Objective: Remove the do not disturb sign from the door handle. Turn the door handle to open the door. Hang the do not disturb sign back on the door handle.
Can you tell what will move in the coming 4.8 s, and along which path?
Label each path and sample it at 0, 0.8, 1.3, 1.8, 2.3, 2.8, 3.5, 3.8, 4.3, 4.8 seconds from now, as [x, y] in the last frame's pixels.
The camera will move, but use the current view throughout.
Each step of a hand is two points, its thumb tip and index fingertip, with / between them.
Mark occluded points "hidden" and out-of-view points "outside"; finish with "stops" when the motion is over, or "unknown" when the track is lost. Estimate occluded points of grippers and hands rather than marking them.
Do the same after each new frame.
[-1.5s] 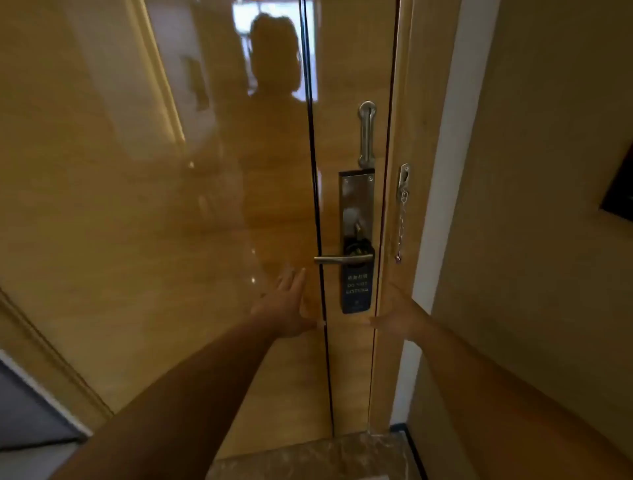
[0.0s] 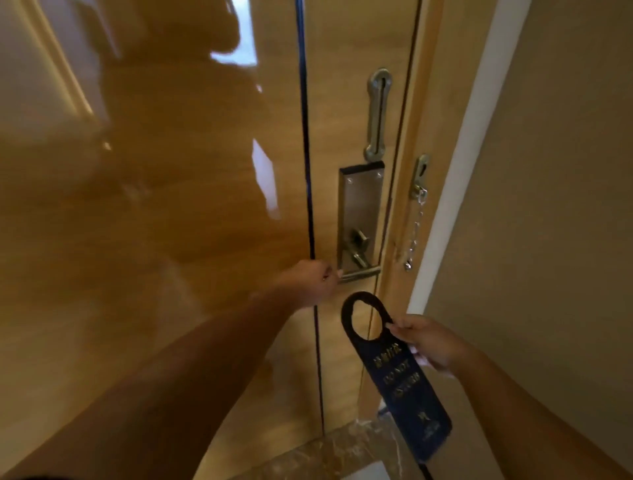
dark do not disturb sign: [398, 376] [446, 342] [433, 315] [518, 414] outside outside hidden hidden hidden hidden
glossy wooden door: [208, 218] [282, 249] [311, 284] hidden hidden hidden hidden hidden hidden hidden
metal lever door handle: [351, 275] [368, 276] [395, 312] outside hidden hidden hidden hidden hidden hidden
left hand: [342, 270]/[334, 278] [353, 270]/[351, 282] [370, 301]/[375, 321] [406, 417]/[404, 459] outside unknown
right hand: [387, 325]/[383, 334] [436, 302]/[428, 311] [430, 275]/[415, 280] [557, 343]/[543, 363] outside unknown

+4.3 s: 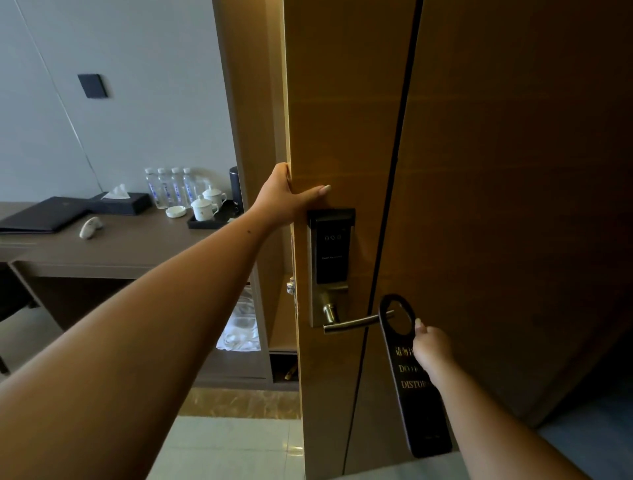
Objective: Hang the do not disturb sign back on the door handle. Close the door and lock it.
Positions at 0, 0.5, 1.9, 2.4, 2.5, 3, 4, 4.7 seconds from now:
dark do not disturb sign: [412, 376] [322, 382] hidden hidden hidden hidden hidden hidden
glossy wooden door: [430, 228] [420, 233] [570, 292] outside outside outside outside outside
metal lever door handle: [383, 392] [383, 392] [383, 392] [383, 392] [383, 392] outside hidden hidden
left hand: [328, 184]/[304, 166] [326, 188]/[304, 170] [454, 339]/[420, 312] outside outside outside unknown
right hand: [418, 319]/[411, 344] [345, 339]/[340, 353] [594, 316]/[581, 311] unknown

